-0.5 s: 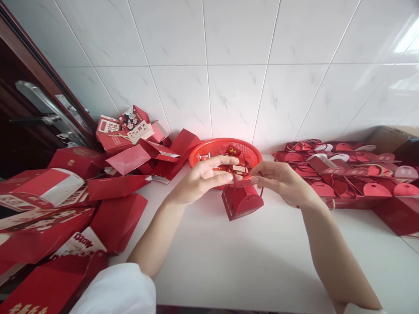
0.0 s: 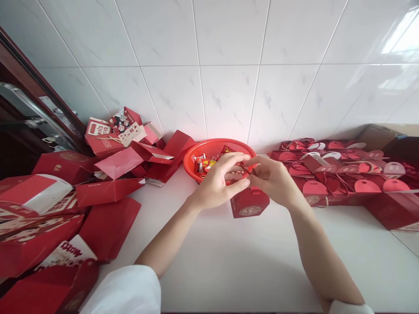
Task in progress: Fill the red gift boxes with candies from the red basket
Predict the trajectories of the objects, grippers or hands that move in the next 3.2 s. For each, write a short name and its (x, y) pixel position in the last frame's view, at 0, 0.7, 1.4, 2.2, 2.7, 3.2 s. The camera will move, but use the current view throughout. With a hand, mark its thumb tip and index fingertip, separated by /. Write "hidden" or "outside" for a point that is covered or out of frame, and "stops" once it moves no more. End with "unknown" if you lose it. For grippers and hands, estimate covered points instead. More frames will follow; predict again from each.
small red gift box with cord handles: (249, 201) (252, 204) (267, 192) outside (416, 213) hidden
left hand: (249, 181)/(251, 159) (245, 200)/(243, 199) (240, 216)/(239, 196) (234, 212)/(240, 209) (234, 212)/(240, 211) (234, 208)/(239, 210)
right hand: (245, 176)/(243, 169) (249, 185)/(244, 180) (282, 174)/(276, 175) (411, 192)/(414, 188) (397, 183)/(398, 181) (344, 167)/(350, 169)

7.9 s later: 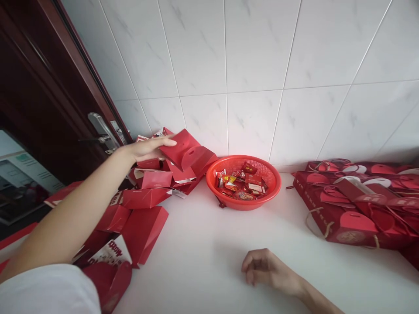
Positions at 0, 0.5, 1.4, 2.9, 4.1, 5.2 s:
small red gift box with rounded flaps: hidden (230, 219) (244, 235) (237, 232) stops
handful of wrapped candies: hidden hidden hidden hidden (250, 172) (257, 166)
right hand: (247, 282)/(245, 277) (255, 221)/(251, 214) (254, 243)/(244, 232) (247, 242)/(254, 209) (253, 170)/(253, 172) (258, 163)/(260, 168)

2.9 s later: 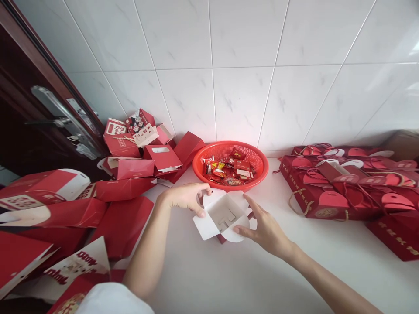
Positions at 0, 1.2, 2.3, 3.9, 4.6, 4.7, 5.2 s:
handful of wrapped candies: hidden (237, 158) (245, 152) (244, 151) (248, 152) stops
right hand: (233, 226)/(241, 195) (241, 156)/(241, 158) (246, 148)/(247, 154) (246, 153)/(249, 152) stops

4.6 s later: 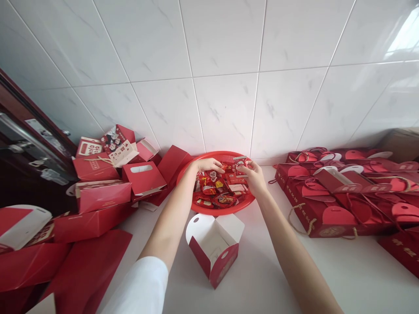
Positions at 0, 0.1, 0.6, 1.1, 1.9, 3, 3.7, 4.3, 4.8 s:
left hand: (225, 175)/(222, 175) (225, 176)/(220, 176) (216, 190)/(221, 184) (224, 189)/(222, 187) (235, 167)/(232, 172) (211, 183)/(217, 177) (214, 174)/(217, 174) (221, 186)/(217, 183) (219, 184)/(221, 182)

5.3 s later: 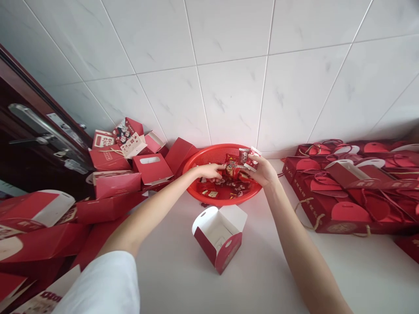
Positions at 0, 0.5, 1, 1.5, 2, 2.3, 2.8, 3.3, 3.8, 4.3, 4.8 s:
small red gift box with rounded flaps: (219, 239) (219, 239) (219, 239) (219, 239) (221, 242) (223, 239) (229, 243) (231, 240) (231, 239) (231, 240) (236, 240)
handful of wrapped candies: (247, 160) (248, 159) (251, 158) (247, 167) (240, 195) (234, 200) (222, 222) (224, 231) (225, 259) stops
left hand: (222, 181)/(228, 174) (226, 191)/(234, 186) (232, 184)/(227, 185) (225, 177)/(224, 181) (223, 226)/(232, 210) (210, 225)/(207, 229) (201, 254)/(214, 233) (204, 248)/(222, 227) (204, 248)/(223, 225) (208, 251)/(228, 211) (218, 252)/(229, 210)
right hand: (246, 155)/(250, 153) (246, 155)/(250, 152) (246, 155)/(251, 151) (237, 168)/(239, 163) (240, 198)/(233, 193) (234, 205)/(226, 197) (223, 228)/(215, 227) (217, 227)/(216, 217) (225, 231)/(211, 227) (243, 262)/(240, 247) (244, 267)/(243, 250)

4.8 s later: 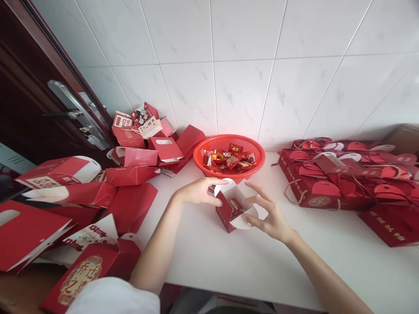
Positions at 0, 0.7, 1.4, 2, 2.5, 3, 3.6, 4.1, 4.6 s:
small red gift box with rounded flaps: (234, 208) (237, 209) (243, 207) (284, 220) outside hidden hidden hidden hidden
red gift box with large gold emblem: (88, 271) (88, 271) (88, 271) (88, 271) (88, 271) (88, 271) (88, 271) (83, 282) (104, 258)
left hand: (223, 206)/(232, 182) (233, 200)/(233, 196) (243, 197)/(243, 197) (248, 202)/(250, 197) (247, 205)/(248, 202) (246, 206)/(247, 204) (285, 295)/(287, 289) unknown
right hand: (242, 215)/(242, 206) (245, 205)/(245, 194) (238, 214)/(241, 198) (286, 225)/(291, 206) outside outside (229, 195)/(226, 185) (118, 283)/(111, 257) (160, 226)/(152, 236)

